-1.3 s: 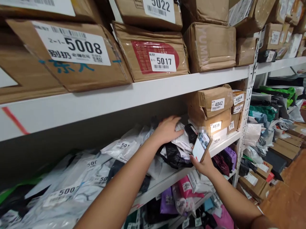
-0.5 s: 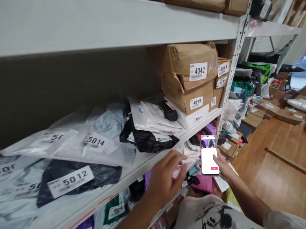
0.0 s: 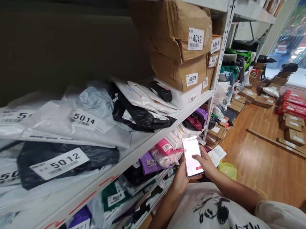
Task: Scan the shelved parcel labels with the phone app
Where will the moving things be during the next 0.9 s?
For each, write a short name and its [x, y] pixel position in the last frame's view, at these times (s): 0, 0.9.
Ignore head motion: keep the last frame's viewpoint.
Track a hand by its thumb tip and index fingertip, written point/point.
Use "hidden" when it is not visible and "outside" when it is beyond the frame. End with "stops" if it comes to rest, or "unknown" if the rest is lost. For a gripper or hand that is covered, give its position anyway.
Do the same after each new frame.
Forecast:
smartphone: [193, 156] [192, 168]
left hand: [185, 156]/[188, 152] [183, 169]/[187, 157]
right hand: [192, 157]/[192, 149] [193, 176]/[190, 157]

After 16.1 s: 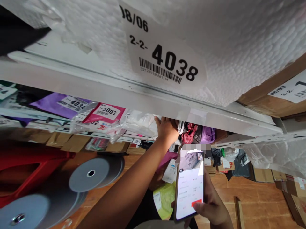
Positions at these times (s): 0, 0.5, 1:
smartphone: [190, 183] [190, 185] [189, 191]
right hand: [193, 211]/[195, 163] [195, 212]/[194, 165] outside/[192, 165]

